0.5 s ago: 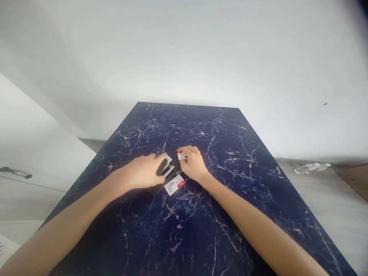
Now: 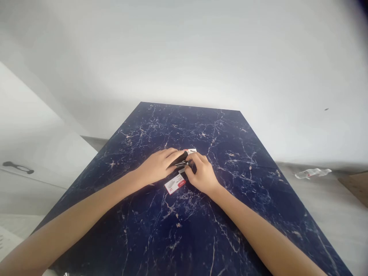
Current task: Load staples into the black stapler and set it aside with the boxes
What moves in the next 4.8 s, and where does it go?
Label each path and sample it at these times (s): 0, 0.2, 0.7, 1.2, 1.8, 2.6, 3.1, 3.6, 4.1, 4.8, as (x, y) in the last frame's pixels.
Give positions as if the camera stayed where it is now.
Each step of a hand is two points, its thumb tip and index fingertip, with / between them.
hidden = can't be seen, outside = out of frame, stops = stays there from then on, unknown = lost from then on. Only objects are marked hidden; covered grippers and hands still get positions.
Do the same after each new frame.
black stapler with orange button: (177, 162) (180, 160) (176, 160) (176, 160) (175, 160) (174, 163) (175, 163) (174, 164) (184, 164) (189, 168)
red and white staple box: (175, 184) (175, 184) (175, 184) (175, 184) (175, 184) (175, 184) (175, 184) (175, 184) (175, 184) (201, 219)
left hand: (175, 164)/(182, 152) (174, 165)/(182, 154) (172, 164)/(178, 151) (171, 163)/(177, 153) (171, 165)/(178, 153) (171, 166)/(178, 156) (173, 167)/(177, 159) (174, 167)/(177, 157) (185, 173)/(188, 154) (198, 231)/(204, 209)
right hand: (190, 166)/(187, 163) (187, 165)/(185, 155) (193, 165)/(191, 159) (202, 164)/(198, 166) (202, 166)/(202, 167) (199, 168)/(201, 169) (198, 171)/(196, 171) (186, 181)/(181, 179) (200, 162)/(192, 155) (202, 160)/(196, 152)

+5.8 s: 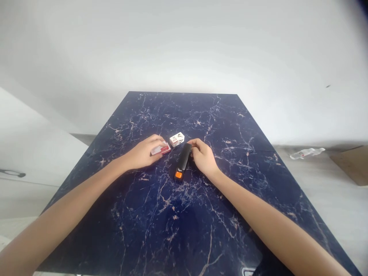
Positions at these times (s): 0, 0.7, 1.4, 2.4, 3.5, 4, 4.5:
black stapler with orange button: (183, 161) (186, 163) (187, 162) (187, 162) (187, 163) (187, 162) (218, 154)
small white printed box: (177, 139) (177, 139) (177, 139) (171, 146) (177, 153) (177, 153) (208, 147)
red and white staple box: (160, 149) (176, 169) (176, 170) (176, 170) (176, 170) (176, 171) (210, 161)
left hand: (162, 156)/(169, 149) (178, 182)/(183, 158) (168, 156)/(173, 137) (165, 150)/(178, 142) (174, 186)/(185, 148) (177, 182)/(186, 154) (211, 172)/(211, 153)
right hand: (195, 150)/(187, 147) (194, 150)/(184, 148) (193, 151)/(185, 148) (193, 150)/(185, 150) (194, 150)/(186, 150) (194, 147)/(187, 148) (220, 149)/(218, 138)

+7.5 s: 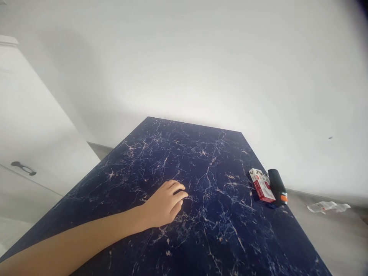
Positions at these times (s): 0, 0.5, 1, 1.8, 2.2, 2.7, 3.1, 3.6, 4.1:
black stapler with orange button: (278, 187) (278, 187) (278, 187) (278, 187) (278, 187) (279, 183) (263, 177) (171, 159) (133, 156)
small white printed box: (256, 175) (256, 175) (256, 175) (256, 175) (256, 175) (256, 175) (244, 170) (164, 156) (133, 149)
red and white staple box: (265, 190) (265, 190) (265, 190) (265, 190) (265, 190) (265, 190) (247, 183) hidden hidden
left hand: (180, 200)/(189, 197) (180, 200)/(189, 196) (182, 198)/(189, 192) (189, 200)/(194, 185) (189, 198)/(192, 185) (186, 197)/(193, 188) (185, 197)/(192, 186) (163, 178)/(170, 168) (129, 163)/(135, 153)

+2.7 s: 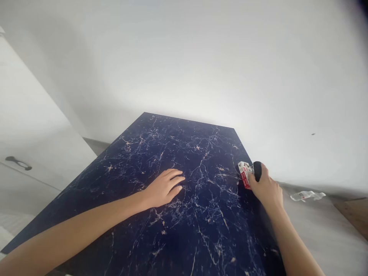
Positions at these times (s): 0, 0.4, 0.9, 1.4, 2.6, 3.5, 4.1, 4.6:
black stapler with orange button: (258, 173) (245, 168) (166, 153) (132, 151) (130, 155) (130, 156) (128, 158) (136, 155)
small white printed box: (244, 167) (232, 163) (160, 151) (131, 145) (135, 146) stops
red and white staple box: (246, 179) (233, 174) hidden hidden hidden hidden (113, 150) (138, 167)
left hand: (180, 188)/(187, 180) (179, 188)/(186, 178) (159, 171)/(165, 162) (127, 158)/(132, 149) (129, 162)/(128, 157) (125, 158)/(127, 155) (113, 153)/(115, 146) (137, 172)/(141, 169)
right hand: (250, 173)/(260, 165) (241, 170)/(249, 162) (165, 158)/(170, 145) (147, 149)/(144, 141) (158, 154)/(149, 152) (163, 150)/(158, 145) (149, 155)/(147, 146) (150, 155)/(145, 150)

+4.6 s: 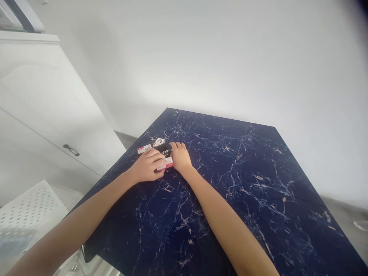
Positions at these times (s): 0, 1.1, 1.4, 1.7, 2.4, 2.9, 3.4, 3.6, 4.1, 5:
black stapler with orange button: (162, 151) (158, 151) (158, 151) (158, 151) (158, 151) (158, 151) (163, 157) (176, 169) (196, 185) (205, 159)
small white printed box: (159, 142) (159, 142) (159, 142) (159, 142) (159, 142) (159, 142) (173, 147) (188, 158) (206, 171) (204, 147)
red and white staple box: (164, 163) (165, 158) (165, 158) (165, 158) (165, 158) (165, 158) (169, 165) (180, 180) (193, 200) (189, 198)
silver strip of staples: hidden (175, 148) (175, 148) (175, 148) (175, 148) (175, 148) (180, 151) (195, 162) (216, 177) hidden
left hand: (163, 168)/(167, 166) (202, 165)/(205, 167) (205, 165)/(207, 165) (205, 165)/(208, 164) (206, 164)/(209, 165) (143, 123)/(146, 123) (171, 139)/(172, 140) (187, 150)/(188, 149) (183, 192)/(187, 179) (198, 166)/(203, 148)
right hand: (175, 151)/(170, 146) (216, 162)/(206, 157) (212, 163)/(204, 157) (212, 163)/(204, 156) (212, 163)/(204, 157) (211, 162)/(203, 160) (215, 159)/(208, 157) (219, 157)/(212, 155) (217, 161)/(211, 162) (214, 164)/(209, 159)

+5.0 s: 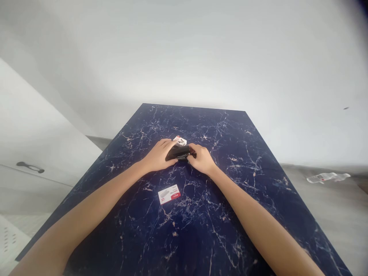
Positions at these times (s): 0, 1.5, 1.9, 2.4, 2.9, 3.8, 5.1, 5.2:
left hand: (177, 160)/(180, 142) (179, 163)/(186, 156) (178, 163)/(184, 162) (176, 153)/(180, 145) (177, 153)/(181, 147) (176, 153)/(181, 147) (183, 159)/(183, 140) (186, 159)/(185, 137)
right hand: (192, 156)/(186, 152) (181, 163)/(185, 163) (181, 166)/(182, 163) (198, 149)/(195, 150) (197, 148)/(194, 147) (192, 151)/(191, 149) (184, 153)/(192, 139) (189, 148)/(194, 139)

